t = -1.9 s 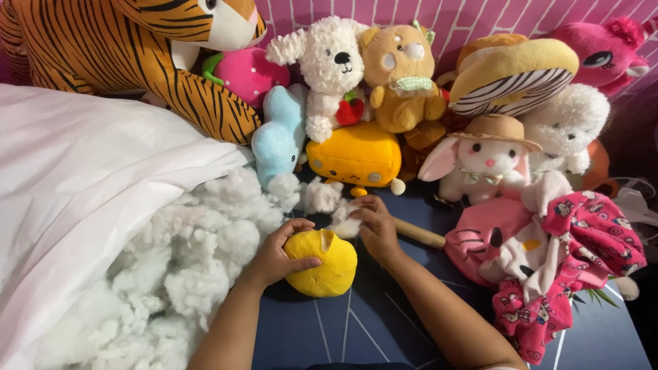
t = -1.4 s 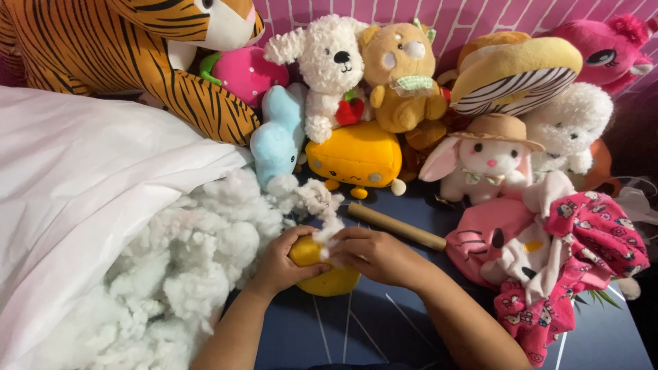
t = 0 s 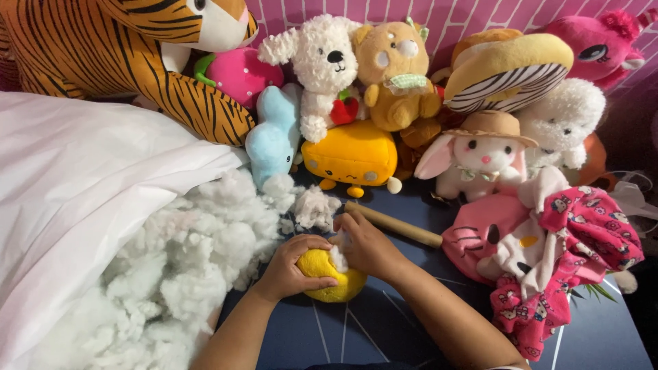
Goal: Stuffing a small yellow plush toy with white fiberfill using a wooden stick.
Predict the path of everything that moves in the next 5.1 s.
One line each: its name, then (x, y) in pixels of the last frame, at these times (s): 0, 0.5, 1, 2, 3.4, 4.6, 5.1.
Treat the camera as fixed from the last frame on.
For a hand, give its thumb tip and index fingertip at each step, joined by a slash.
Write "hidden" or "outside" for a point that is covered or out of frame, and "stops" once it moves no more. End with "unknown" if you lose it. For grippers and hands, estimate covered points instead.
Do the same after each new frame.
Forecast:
left hand: (338, 284)/(330, 247) (336, 279)/(327, 242) (334, 280)/(321, 240) (337, 290)/(328, 240) (339, 289)/(328, 241) (339, 281)/(340, 270) (336, 280)/(337, 250)
right hand: (342, 253)/(336, 230) (340, 263)/(334, 263) (340, 258)/(339, 246) (336, 274)/(345, 272) (334, 266)/(337, 258) (351, 297)/(345, 277) (352, 282)/(339, 248)

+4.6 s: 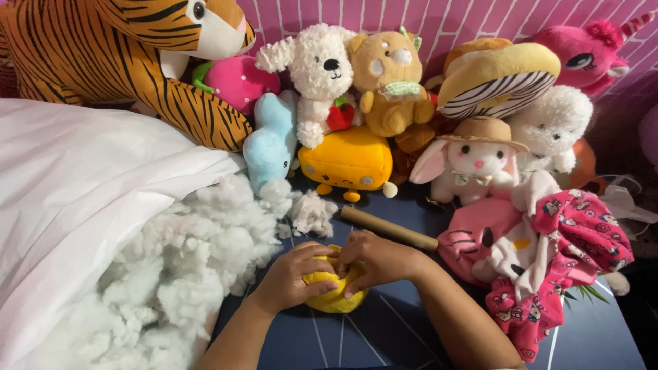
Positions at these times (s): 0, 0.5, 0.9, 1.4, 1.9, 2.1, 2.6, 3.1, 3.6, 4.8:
small yellow plush toy: (332, 282) (333, 281) (323, 269) (319, 281) (303, 330) (295, 341) (318, 249) (317, 254) (324, 250) (313, 234)
left hand: (335, 284)/(336, 273) (333, 283)/(333, 253) (323, 258)/(315, 237) (313, 251)/(306, 238) (302, 237)/(299, 239) (305, 239)/(305, 249) (281, 252)/(302, 225) (321, 272)/(302, 225) (321, 255)/(311, 230) (297, 237)/(295, 228)
right hand: (347, 300)/(341, 280) (349, 285)/(335, 252) (315, 273)/(314, 227) (309, 262)/(334, 257) (302, 287)/(311, 293) (298, 346)/(295, 318) (320, 265)/(334, 238) (321, 262)/(334, 257) (333, 234)/(344, 240) (322, 264)/(345, 191)

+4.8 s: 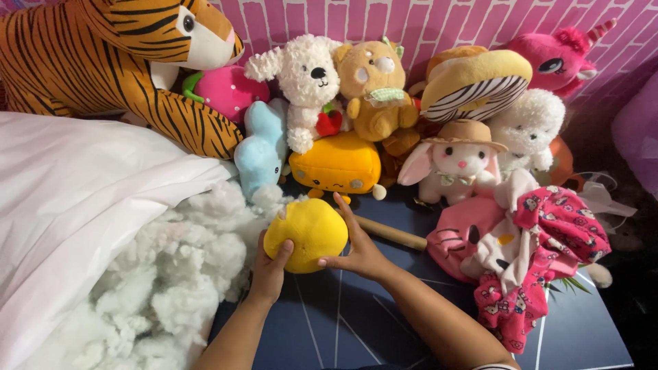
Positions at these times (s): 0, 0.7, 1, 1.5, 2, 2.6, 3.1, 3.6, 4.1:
small yellow plush toy: (306, 234) (322, 237) (313, 245) (315, 257) (307, 256) (316, 249) (304, 272) (306, 270) (303, 277)
left hand: (291, 239)/(288, 230) (310, 277)/(291, 216) (308, 267)/(287, 227) (317, 280)/(296, 233) (302, 274)/(282, 244) (317, 271)/(291, 227) (301, 284)/(283, 252) (302, 277)/(286, 251) (301, 287)/(285, 260)
right hand: (317, 263)/(337, 192) (331, 256)/(346, 208) (330, 274)/(334, 219) (328, 289)/(322, 228) (332, 275)/(324, 221) (331, 273)/(332, 218) (315, 294)/(313, 253) (311, 295)/(314, 252) (308, 300)/(309, 258)

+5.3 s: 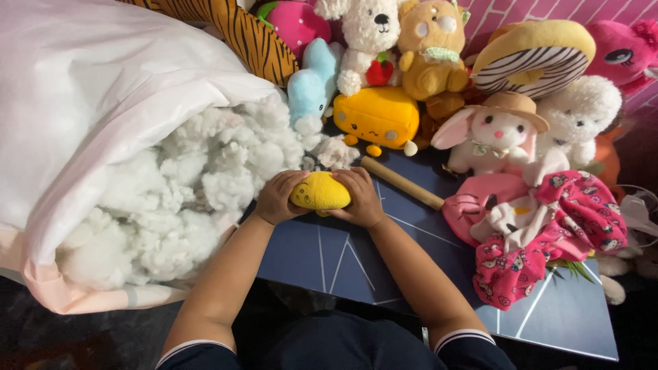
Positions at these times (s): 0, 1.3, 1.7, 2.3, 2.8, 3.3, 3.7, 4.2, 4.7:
small yellow plush toy: (321, 192) (320, 192) (319, 188) (342, 168) (325, 146) (323, 152) (328, 162) (325, 151) (334, 164)
left hand: (316, 203)/(309, 174) (315, 204)/(307, 173) (317, 202)/(309, 171) (336, 159)/(327, 138) (314, 150)/(323, 145) (309, 133)/(325, 142) (322, 153)/(330, 153) (317, 146)/(321, 145) (337, 171)/(334, 157)
right hand: (320, 210)/(331, 174) (318, 211)/(331, 173) (320, 207)/(330, 172) (368, 169)/(377, 139) (350, 159)/(359, 127) (351, 169)/(355, 154) (351, 171)/(356, 139) (353, 164)/(352, 140) (353, 179)/(365, 154)

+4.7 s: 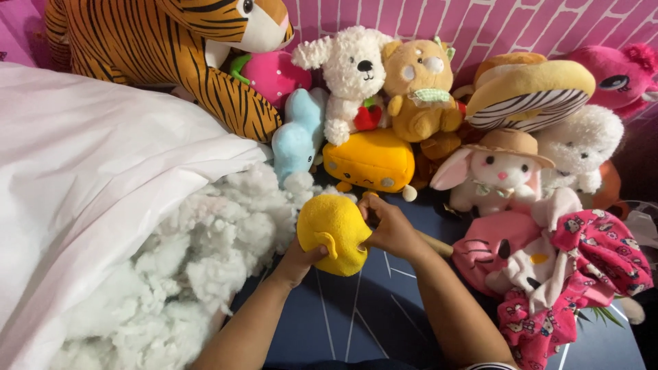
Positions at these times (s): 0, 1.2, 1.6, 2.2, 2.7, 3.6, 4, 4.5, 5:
small yellow plush toy: (333, 233) (336, 237) (337, 237) (338, 239) (338, 238) (344, 241) (345, 244) (347, 240) (340, 243)
left hand: (337, 245)/(331, 224) (347, 261)/(325, 212) (354, 262)/(319, 211) (346, 257)/(322, 225) (349, 256)/(316, 230) (348, 254)/(323, 220) (349, 253)/(325, 225) (345, 262)/(331, 218) (349, 266)/(325, 214)
right hand: (354, 245)/(365, 219) (354, 240)/(346, 209) (353, 235)/(349, 206) (361, 229)/(349, 208) (354, 231)/(354, 209) (372, 244)/(358, 212) (365, 235)/(349, 216) (368, 219)/(357, 209) (350, 261)/(344, 239)

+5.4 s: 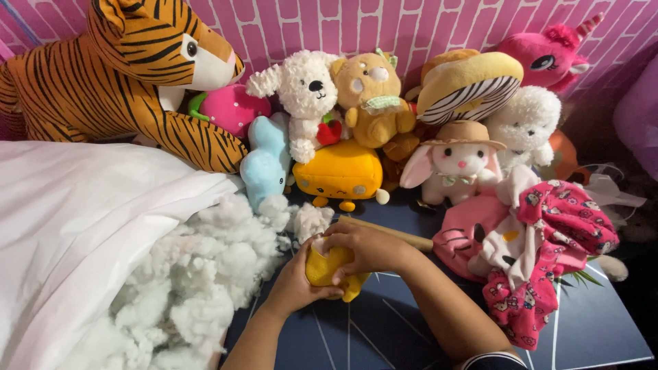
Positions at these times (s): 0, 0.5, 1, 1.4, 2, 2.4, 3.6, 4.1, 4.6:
small yellow plush toy: (332, 267) (331, 267) (332, 255) (332, 254) (331, 255) (331, 265) (331, 287) (327, 294) (307, 274)
off-white fiberfill clump: (311, 221) (311, 221) (311, 221) (311, 221) (311, 221) (311, 221) (314, 219) (322, 209) (333, 209)
left hand: (343, 292)/(319, 235) (335, 278)/(328, 259) (332, 271)/(315, 257) (331, 269)/(312, 255) (331, 270)/(316, 242) (333, 277)/(323, 265) (324, 305)/(321, 258) (320, 308)/(322, 263) (312, 293)/(293, 248)
right hand: (336, 278)/(323, 252) (330, 280)/(328, 262) (411, 159)/(417, 151) (460, 168)/(454, 154) (359, 240)/(348, 214) (336, 284)/(328, 263) (323, 233)/(321, 230) (306, 240)/(302, 232) (288, 207)/(282, 202)

